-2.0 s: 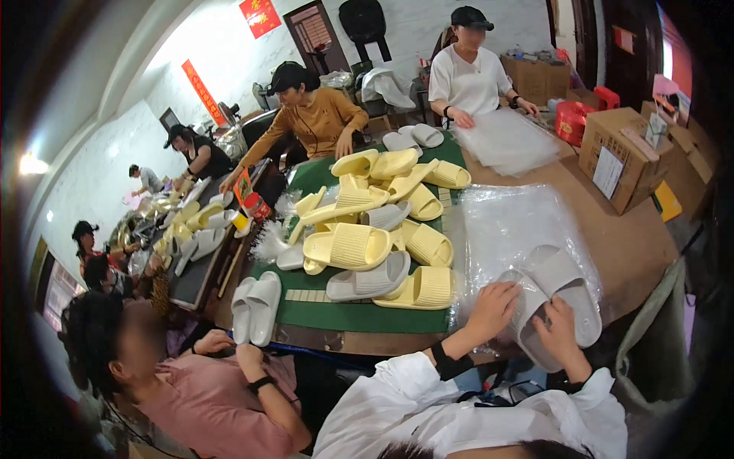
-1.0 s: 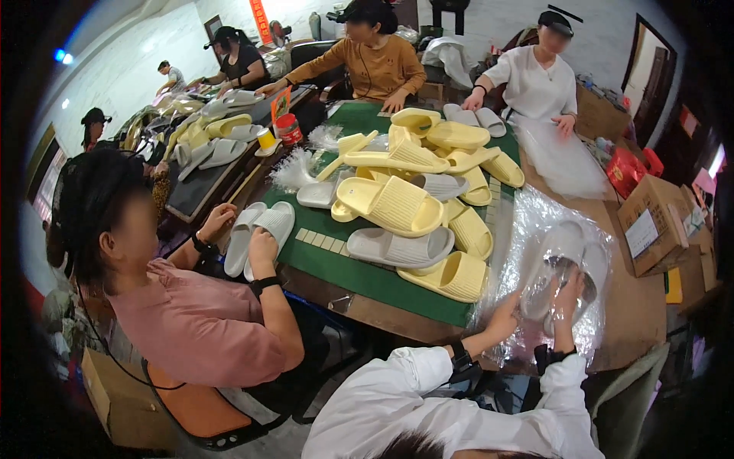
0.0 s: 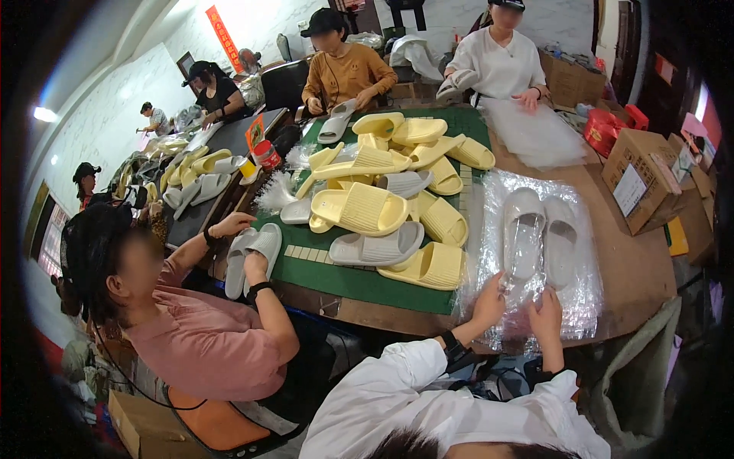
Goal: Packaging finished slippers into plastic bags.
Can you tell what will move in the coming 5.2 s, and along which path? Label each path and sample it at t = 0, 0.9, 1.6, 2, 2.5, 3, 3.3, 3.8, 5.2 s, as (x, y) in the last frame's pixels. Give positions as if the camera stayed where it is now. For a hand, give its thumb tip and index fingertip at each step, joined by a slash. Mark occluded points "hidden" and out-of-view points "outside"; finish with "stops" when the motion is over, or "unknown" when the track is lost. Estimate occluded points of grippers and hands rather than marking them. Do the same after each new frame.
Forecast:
pair of gray slippers: (540, 238) (545, 265) (602, 235) (617, 252) stops
clear plastic bag: (537, 255) (542, 260) (605, 245) (618, 263) (618, 273) stops
pair of yellow slippers: (358, 209) (358, 209) (358, 209) (358, 209) (358, 209) (358, 209) (366, 189) (377, 195) (530, 263)
left hand: (499, 297)/(501, 271) (537, 341)/(547, 336) (513, 320)/(516, 299) (510, 321)/(514, 298) (490, 256)/(487, 240) (371, 188)/(349, 169) (371, 160)/(348, 142) (379, 170)/(370, 161) (551, 309)/(553, 281)
right hand: (533, 301)/(542, 292) (561, 300)/(539, 299) (611, 281)/(616, 266) (628, 288)/(621, 280) (516, 296)/(519, 278) (516, 299)/(519, 285) (515, 299)/(517, 285) (514, 299)/(517, 284) (599, 359)/(618, 321)

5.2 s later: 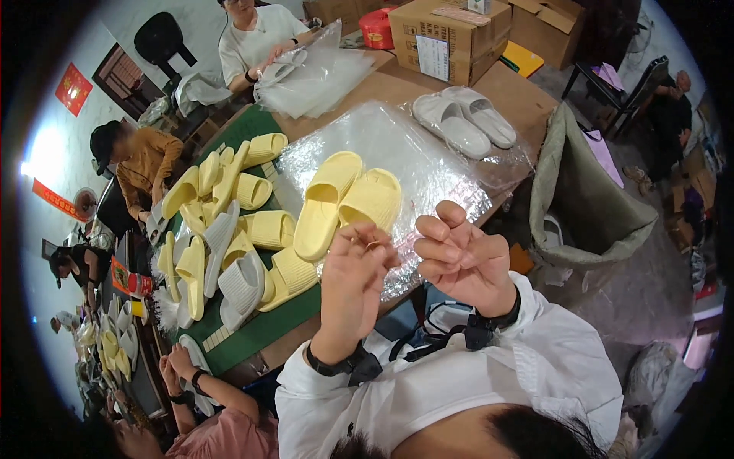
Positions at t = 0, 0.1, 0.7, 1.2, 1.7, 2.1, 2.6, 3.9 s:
left hand: (379, 250)/(367, 219) (394, 276)/(379, 244) (419, 281)/(400, 268) (408, 281)/(393, 268) (394, 274)/(383, 256) (360, 259)/(378, 235) (337, 260)/(365, 250) (297, 274)/(307, 281)
right hand: (469, 267)/(458, 212) (467, 268)/(454, 210) (442, 270)/(429, 220) (429, 271)/(421, 234) (423, 271)/(411, 240) (373, 315)/(348, 292) (376, 296)/(349, 284) (350, 257)/(343, 231)

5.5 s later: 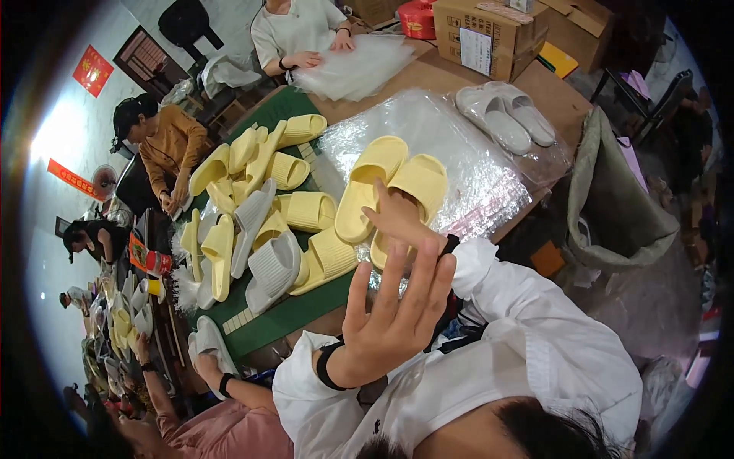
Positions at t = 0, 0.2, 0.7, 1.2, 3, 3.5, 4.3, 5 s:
pair of yellow slippers: (392, 195) (391, 195) (397, 194) (420, 176) (432, 184) stops
left hand: (436, 288)/(434, 255) (438, 290)/(435, 257) (446, 295)/(439, 265) (452, 299)/(466, 284) (435, 290)/(442, 269) (423, 273)/(399, 219) (427, 279)/(408, 228) (419, 283)/(416, 245)
right hand: (365, 213)/(381, 178) (365, 211)/(384, 173) (365, 208)/(389, 174) (398, 189)/(412, 160) (425, 195)/(422, 178) (421, 249)/(396, 247) (421, 260)/(402, 255) (416, 261)/(400, 262)

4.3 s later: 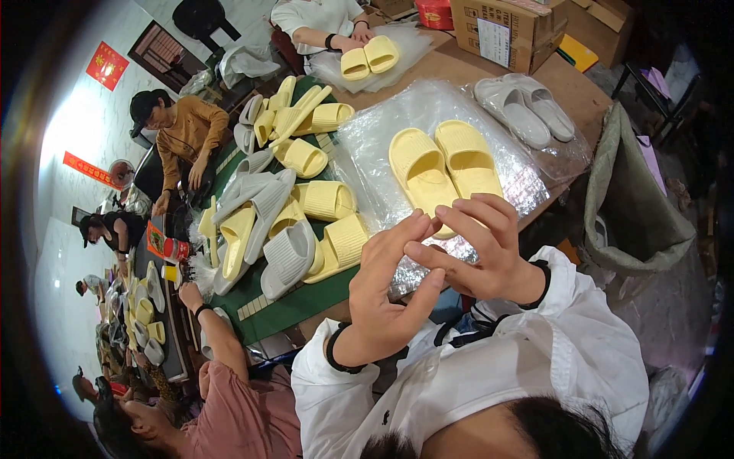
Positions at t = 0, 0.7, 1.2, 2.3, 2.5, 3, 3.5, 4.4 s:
left hand: (436, 273)/(418, 221) (428, 277)/(426, 239) (425, 279)/(428, 248) (437, 300)/(451, 277) (453, 313)/(466, 299) (458, 317)/(455, 288) (454, 320)/(450, 289) (453, 307)/(443, 272)
right hand: (431, 254)/(411, 247) (426, 255)/(409, 255) (429, 257)/(410, 257) (443, 285)/(435, 286) (451, 295)/(453, 290) (459, 293)/(434, 291) (459, 294)/(438, 293) (454, 287)/(435, 284)

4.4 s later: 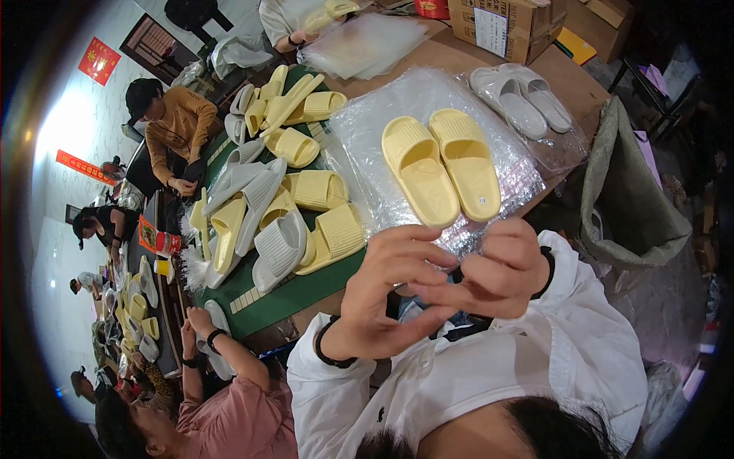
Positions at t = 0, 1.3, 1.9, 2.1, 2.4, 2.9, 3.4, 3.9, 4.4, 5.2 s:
pair of yellow slippers: (442, 168) (471, 215) (499, 222) (508, 213) (499, 213) (472, 190) (452, 158) (450, 151) stops
clear plastic bag: (434, 164) (434, 164) (465, 139) (450, 145) (443, 154) (452, 169) (443, 163) stops
left hand: (449, 302)/(438, 267) (446, 226)/(444, 210) (399, 191)/(396, 183) (407, 204)/(408, 194) (431, 211)/(432, 202) (426, 230)/(400, 208) (421, 232)/(405, 205) (425, 233)/(408, 210) (426, 228)/(412, 211) (419, 226)/(414, 206)
right hand: (450, 282)/(430, 279) (486, 237)/(470, 208) (494, 250)/(483, 233) (498, 233)/(498, 216) (486, 235)/(487, 214) (447, 210)/(449, 190) (413, 185)/(416, 162) (432, 233)/(436, 218) (462, 210)/(465, 212) (436, 258)/(434, 278)

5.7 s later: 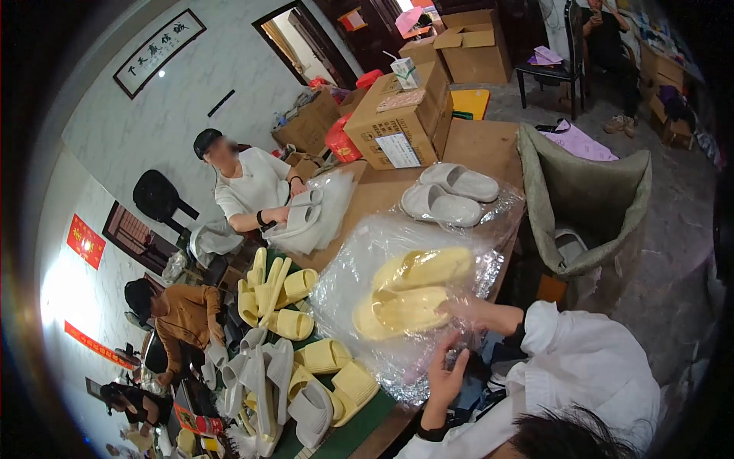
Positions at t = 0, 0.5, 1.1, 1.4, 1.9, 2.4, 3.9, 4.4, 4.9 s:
pair of yellow slippers: (413, 293) (414, 184) stops
clear plastic bag: (411, 293) (432, 179) (432, 185) stops
pair of gray slippers: (242, 365) (242, 365) (242, 365) (241, 396) (249, 339) (369, 322) (409, 348) (437, 365) (442, 367)
left hand: (464, 351)/(456, 335) (451, 345)/(428, 330) (298, 371)/(276, 374) (273, 417)/(258, 415) (304, 334)/(281, 330) (430, 327)/(419, 310) (427, 355)/(413, 342) (411, 342)/(398, 330) (391, 348)/(387, 333)
right hand: (433, 306)/(430, 299) (451, 192)/(443, 183) (423, 337)/(414, 326) (424, 341)/(417, 329) (422, 338)/(415, 327) (445, 355)/(438, 347) (458, 340)/(430, 319) (492, 362)/(458, 352) (495, 363)/(462, 355)

